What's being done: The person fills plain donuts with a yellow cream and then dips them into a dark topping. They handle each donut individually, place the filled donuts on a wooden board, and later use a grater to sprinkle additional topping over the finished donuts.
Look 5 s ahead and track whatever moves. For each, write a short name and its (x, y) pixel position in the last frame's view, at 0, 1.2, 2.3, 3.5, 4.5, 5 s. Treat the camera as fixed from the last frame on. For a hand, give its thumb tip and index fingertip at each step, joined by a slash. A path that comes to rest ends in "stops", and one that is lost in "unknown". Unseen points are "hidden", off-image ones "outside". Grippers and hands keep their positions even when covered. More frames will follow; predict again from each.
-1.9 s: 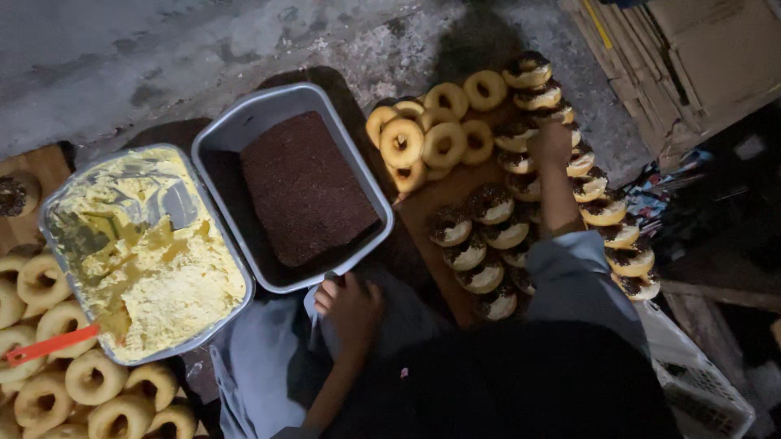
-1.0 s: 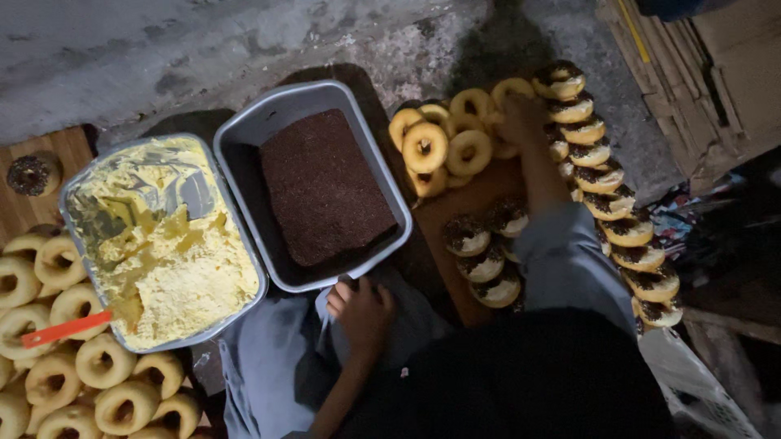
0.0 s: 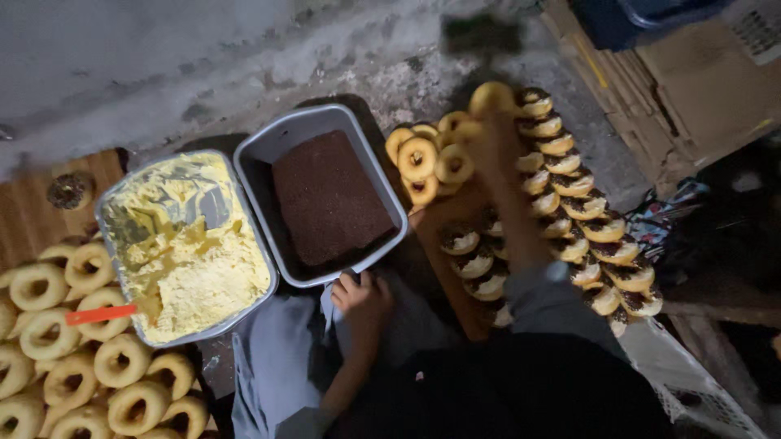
ring donut: (492, 102) (222, 384) (185, 366) (177, 332) (195, 376) (213, 383)
ring donut: hidden (223, 384) (201, 367) (203, 364) (201, 377) (189, 398)
left hand: (378, 277)/(364, 273) (194, 380)/(218, 349) (176, 373)/(195, 342) (177, 377)/(188, 348) (169, 383)/(194, 350) (197, 406)/(192, 387)
right hand: (464, 140)/(474, 118) (238, 368)/(220, 355) (214, 367)/(188, 360) (193, 351)/(172, 334) (224, 389)/(187, 381) (236, 376)/(228, 365)

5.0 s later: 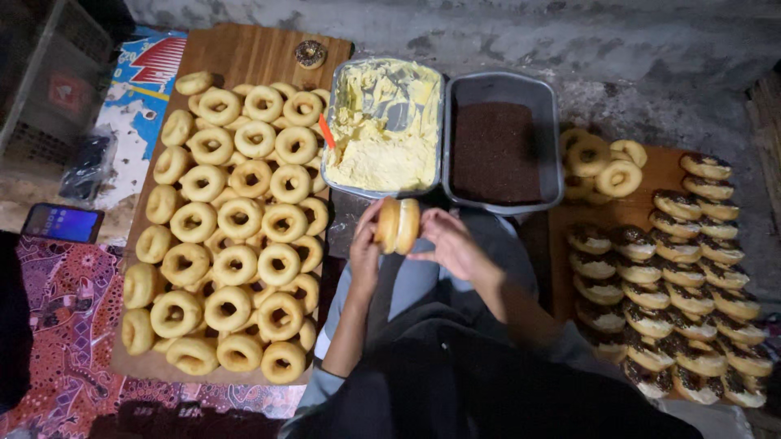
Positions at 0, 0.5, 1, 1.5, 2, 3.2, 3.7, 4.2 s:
ring donut: (408, 226) (414, 225) (436, 208) (447, 195) (450, 195) (609, 211) (684, 181) (678, 178)
ring donut: (388, 226) (398, 223) (394, 229) (397, 236) (390, 227) (402, 238) (402, 236) (416, 232)
left hand: (381, 239)/(384, 224) (386, 239)/(389, 205) (360, 231)/(384, 215) (359, 235)/(385, 220) (356, 225)/(382, 213) (366, 239)/(390, 232) (367, 238)/(385, 230) (379, 239)/(400, 229)
right hand: (424, 230)/(417, 222) (421, 230)/(423, 205) (427, 235)/(437, 209) (435, 211)/(442, 185) (460, 225)/(445, 203) (634, 228)/(629, 215) (716, 189)/(716, 183) (668, 187)/(673, 181)

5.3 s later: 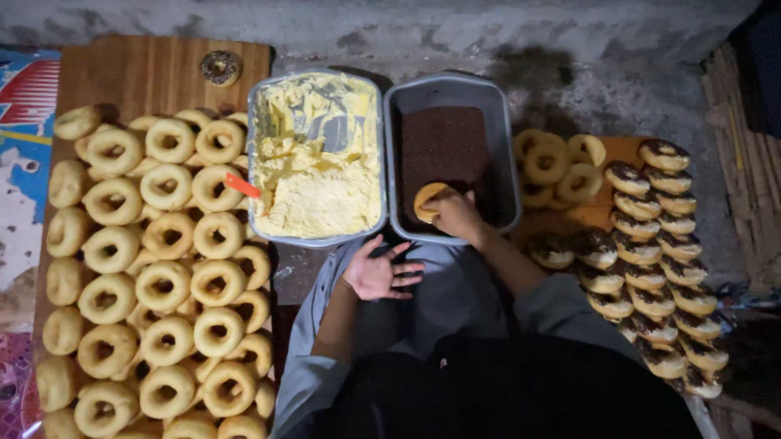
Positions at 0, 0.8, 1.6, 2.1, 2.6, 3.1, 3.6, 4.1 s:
ring donut: (432, 202) (619, 196) (634, 157) (626, 154) stops
ring donut: (578, 183) (578, 183) (578, 183) (584, 187) (593, 203) (411, 273) (326, 276) (304, 266)
ring donut: hidden hidden (555, 213) (555, 213) (500, 228) (425, 250) (340, 261) (333, 200)
left hand: (381, 236)/(411, 246) (376, 233)/(409, 246) (371, 234)/(406, 246) (374, 234)/(409, 245) (380, 246)/(408, 253) (408, 269)/(402, 251) (311, 268)/(319, 261) (275, 269)/(303, 250)
right hand: (435, 208)/(429, 199) (648, 210)/(647, 198) (660, 152)/(662, 152) (574, 193)/(584, 158) (592, 196)/(614, 189) (439, 258)/(428, 242) (343, 294)/(336, 258) (328, 218)/(319, 201)

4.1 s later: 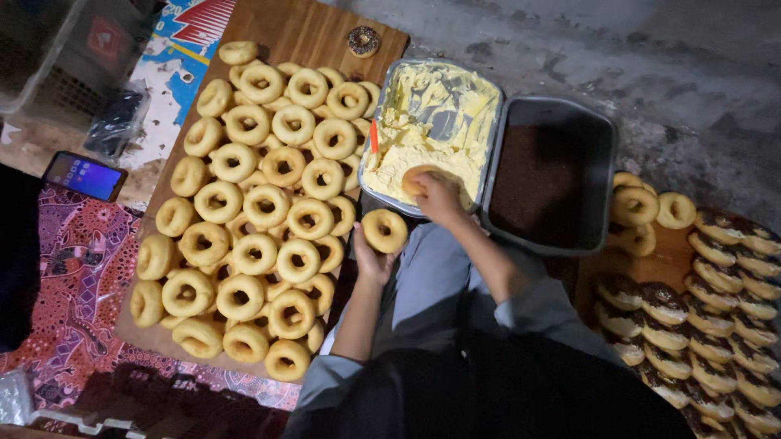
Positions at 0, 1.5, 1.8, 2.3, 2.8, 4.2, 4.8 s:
ring donut: (384, 230) (425, 226) (451, 253) (440, 255) (435, 253) (519, 213) (685, 262)
ring donut: (422, 182) (449, 231) (523, 206) (542, 226) (677, 284) stops
left hand: (354, 226)/(381, 218) (400, 208)/(430, 205) (424, 234)/(449, 233) (412, 241)/(436, 240) (408, 237)/(432, 236) (447, 239)/(465, 241) (442, 230)/(465, 233)
right hand: (416, 196)/(414, 177) (454, 260)/(447, 233) (516, 203)/(520, 187) (556, 232)/(557, 220) (683, 291)/(697, 286) (513, 223)/(508, 211) (691, 277)/(704, 270)

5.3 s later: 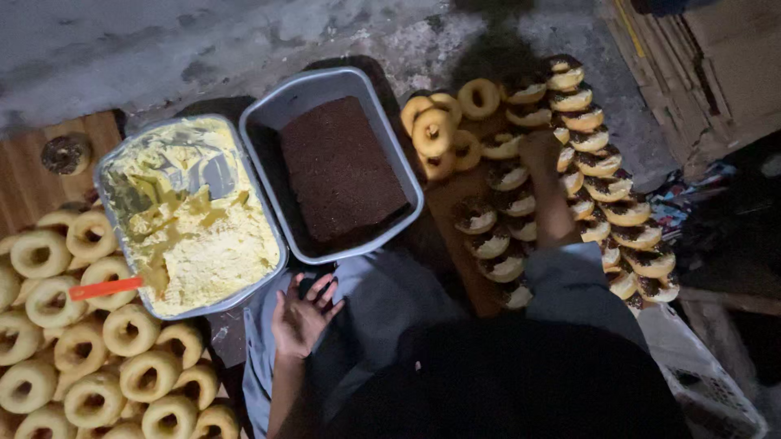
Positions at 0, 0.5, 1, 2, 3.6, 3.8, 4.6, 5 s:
ring donut: (433, 132) (433, 132) (433, 132) (433, 132) (320, 303) (291, 323) (286, 314) (289, 311)
ring donut: (437, 162) (437, 162) (437, 162) (437, 162) (335, 297) (315, 314) (310, 305) (312, 302)
ring donut: (464, 150) (464, 150) (464, 150) (464, 150) (464, 150) (460, 154) (437, 164) (437, 164)
left hand: (276, 292)/(302, 276) (277, 294)/(301, 277) (279, 295)/(304, 280) (273, 296)/(299, 278) (318, 316)/(315, 298) (287, 334)/(292, 311) (282, 323)/(288, 299) (284, 320)/(290, 299)
right hand: (525, 131)/(527, 136) (499, 213)/(534, 169) (499, 203)/(532, 157) (482, 157)/(516, 124) (420, 178)/(419, 183) (442, 160)/(448, 160) (485, 159)/(510, 133) (473, 156)/(501, 127)

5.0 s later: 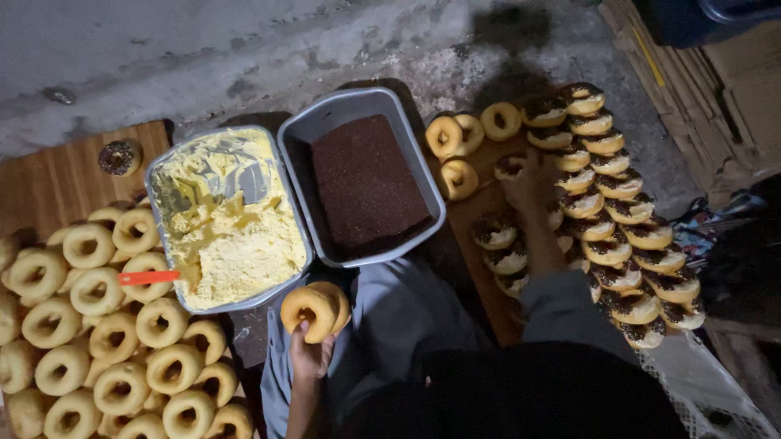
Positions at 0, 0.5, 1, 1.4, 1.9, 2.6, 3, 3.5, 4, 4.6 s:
ring donut: (307, 313) (309, 316) (310, 315) (316, 290) (318, 264) (274, 245) (266, 279) (263, 273) (281, 283) (354, 195)
ring donut: (330, 306) (331, 309) (332, 307) (333, 286) (287, 298) (272, 312) (269, 304) (280, 300) (282, 293) (323, 293)
ring donut: (458, 179) (448, 170) (462, 149) (436, 149) (431, 159) stops
left hand: (303, 321)/(309, 302) (303, 323)/(310, 303) (303, 325)/(313, 305) (307, 303)/(311, 286) (246, 322)/(263, 306) (220, 345)/(247, 314) (220, 331)/(244, 300) (234, 324)/(254, 298) (232, 308)/(258, 282) (280, 308)/(301, 286)
right hand: (494, 174)/(523, 147) (445, 181)/(449, 160) (458, 162)/(464, 152) (428, 164)/(425, 159) (304, 294)/(303, 265) (258, 289)/(240, 271) (249, 321)/(235, 309) (237, 322)/(228, 301) (285, 337)/(255, 314) (348, 217)/(335, 209)

